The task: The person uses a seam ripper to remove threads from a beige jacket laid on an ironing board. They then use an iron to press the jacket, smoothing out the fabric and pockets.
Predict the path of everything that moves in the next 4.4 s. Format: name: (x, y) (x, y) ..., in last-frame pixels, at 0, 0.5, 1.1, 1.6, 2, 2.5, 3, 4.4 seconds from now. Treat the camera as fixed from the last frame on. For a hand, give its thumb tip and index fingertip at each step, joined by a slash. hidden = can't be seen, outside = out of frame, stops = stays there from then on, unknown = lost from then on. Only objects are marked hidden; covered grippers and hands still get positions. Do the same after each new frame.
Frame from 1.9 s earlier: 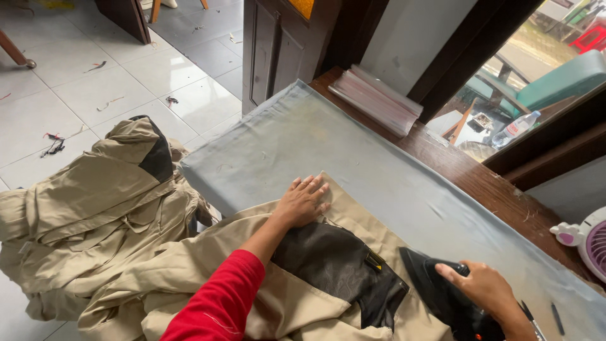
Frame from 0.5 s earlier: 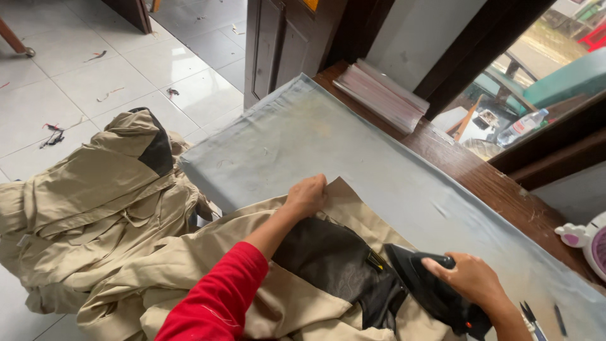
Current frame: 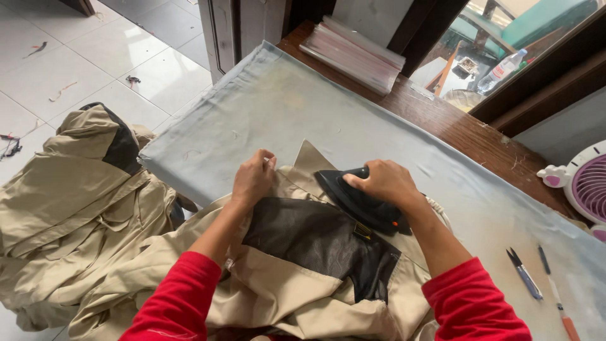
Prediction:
black clothes iron: (365, 201) (336, 179) (359, 198) (447, 259) (450, 255) (412, 231) (365, 202) (444, 255)
left hand: (276, 165)/(273, 163) (263, 161)/(267, 158) (261, 159)/(265, 157) (351, 201)/(349, 180) (348, 205)/(343, 182) (303, 175)/(289, 172) (285, 158)/(285, 159) (323, 191)/(323, 189)
right hand: (347, 185)/(368, 186) (317, 161)/(340, 162) (342, 185)/(363, 185) (436, 242)/(452, 247) (436, 242)/(453, 242) (399, 219)/(416, 217) (348, 190)/(368, 185) (433, 237)/(450, 237)

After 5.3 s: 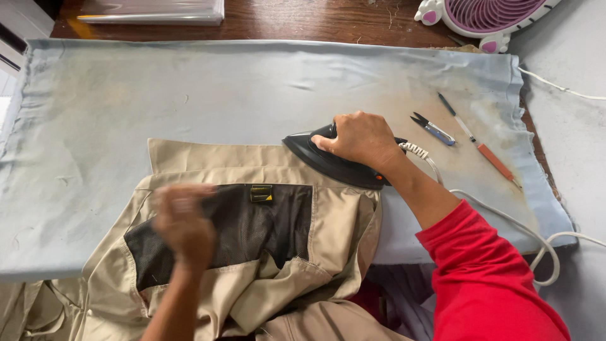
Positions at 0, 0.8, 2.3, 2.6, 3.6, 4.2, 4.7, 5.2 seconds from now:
black clothes iron: (336, 157) (335, 146) (325, 163) (318, 165) (344, 107) (400, 40) (404, 61) (405, 62)
left hand: (183, 196)/(202, 200) (320, 199)/(320, 194) (216, 194)/(210, 183) (171, 187)/(161, 176) (167, 191)/(151, 179) stops
right hand: (317, 146)/(344, 137) (316, 141)/(335, 128) (305, 162)/(324, 146) (297, 160)/(317, 146) (323, 86)/(353, 91) (439, 52)/(418, 70) (433, 85)/(412, 92) (423, 88)/(424, 88)

